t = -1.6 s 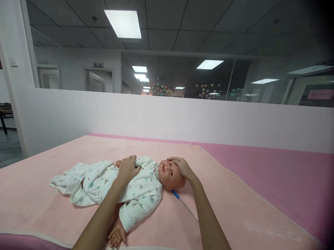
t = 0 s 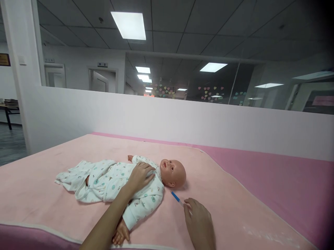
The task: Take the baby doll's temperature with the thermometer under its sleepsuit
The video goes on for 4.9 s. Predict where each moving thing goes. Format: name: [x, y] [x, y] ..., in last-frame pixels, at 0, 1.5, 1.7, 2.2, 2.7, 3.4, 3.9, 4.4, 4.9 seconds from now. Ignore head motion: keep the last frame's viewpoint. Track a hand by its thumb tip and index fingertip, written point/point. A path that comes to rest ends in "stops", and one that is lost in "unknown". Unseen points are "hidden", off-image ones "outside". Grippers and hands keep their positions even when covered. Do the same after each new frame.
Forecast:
left hand: [155, 174]/[156, 171] [150, 169]/[152, 167] [149, 169]/[153, 166] [149, 170]/[154, 169] [140, 174]/[141, 172] [139, 172]/[139, 174] [139, 173]/[139, 173] [139, 172]/[141, 168] [135, 174]/[134, 175]
right hand: [187, 204]/[184, 205] [154, 173]/[150, 167] [154, 172]/[151, 165] [154, 172]/[152, 165] [153, 176]/[149, 163] [146, 173]/[142, 173] stops

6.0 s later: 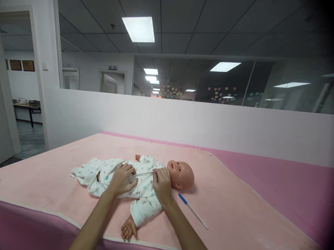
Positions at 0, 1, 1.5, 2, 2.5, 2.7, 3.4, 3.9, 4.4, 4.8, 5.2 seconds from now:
blue-capped pen-like thermometer: [193, 210] [193, 210] [193, 210] [188, 205] [183, 196] [160, 172] hidden hidden hidden hidden hidden
left hand: [136, 177]/[135, 176] [131, 176]/[133, 175] [157, 170]/[159, 168] [152, 162]/[152, 170] [150, 160]/[152, 166] [149, 160]/[151, 165] [151, 163]/[150, 172] [146, 159]/[150, 155] [146, 163]/[148, 160] [146, 164]/[148, 159] [150, 168]/[148, 161]
right hand: [156, 172]/[152, 173] [156, 173]/[152, 173] [160, 180]/[155, 184] [191, 200]/[189, 198] [183, 194]/[180, 199] [162, 172]/[161, 178] [157, 171]/[154, 170] [153, 173]/[151, 174] [151, 173]/[151, 174] [153, 173]/[152, 173] [157, 173]/[154, 170]

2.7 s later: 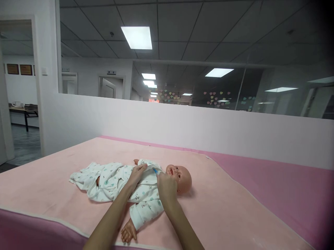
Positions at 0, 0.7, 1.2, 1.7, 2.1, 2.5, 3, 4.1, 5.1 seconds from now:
left hand: [148, 164]/[150, 169] [150, 167]/[149, 176] [145, 163]/[148, 159] [145, 167]/[147, 164] [145, 169]/[147, 164] [148, 172]/[147, 165] [151, 172]/[148, 164] [152, 173]/[148, 164] [150, 170]/[148, 164]
right hand: [160, 176]/[159, 182] [156, 175]/[153, 175] [151, 177]/[150, 178] [150, 178]/[150, 178] [152, 178]/[151, 177] [156, 177]/[153, 174] [163, 186]/[157, 185] [183, 169]/[178, 166] [184, 169]/[181, 164]

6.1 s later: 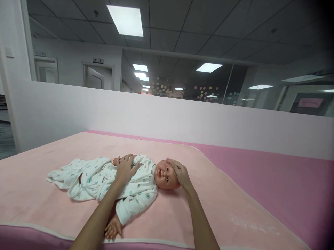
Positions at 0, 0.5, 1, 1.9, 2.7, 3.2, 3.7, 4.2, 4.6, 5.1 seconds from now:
blue-capped pen-like thermometer: hidden hidden hidden [158, 163] [152, 161] [182, 205] stops
left hand: [139, 163]/[137, 156] [141, 163]/[138, 153] [140, 160]/[141, 163] [143, 165]/[142, 171] [139, 161]/[140, 155] [149, 173]/[151, 165] [147, 170]/[150, 163] [146, 170]/[149, 168] stops
right hand: [171, 162]/[167, 159] [174, 161]/[169, 160] [150, 171]/[146, 169] [166, 160]/[162, 161] [167, 162]/[165, 161] [191, 211]/[189, 211] [151, 171]/[145, 170] [151, 169]/[146, 170] [150, 169]/[145, 170] [150, 170]/[146, 166]

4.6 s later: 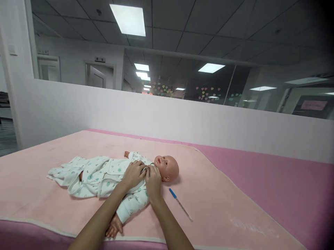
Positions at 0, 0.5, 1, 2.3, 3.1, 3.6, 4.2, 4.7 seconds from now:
right hand: [150, 169]/[145, 169] [150, 169]/[146, 165] [150, 169]/[148, 162] [150, 167]/[150, 160] [152, 166]/[155, 157] [152, 166]/[150, 161] [150, 170]/[147, 164] [151, 170]/[147, 165]

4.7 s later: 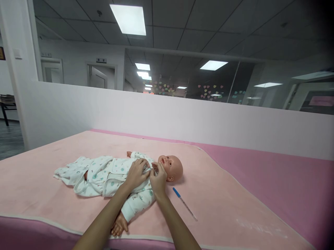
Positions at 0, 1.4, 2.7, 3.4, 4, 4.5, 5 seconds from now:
left hand: [149, 170]/[150, 168] [137, 169]/[142, 169] [135, 166]/[139, 167] [123, 173]/[129, 168] [123, 172]/[127, 171] [122, 172]/[126, 172] [124, 172]/[128, 170]
right hand: [155, 169]/[150, 165] [147, 168]/[144, 170] [140, 167]/[138, 167] [133, 168]/[132, 171] [136, 168]/[135, 171] stops

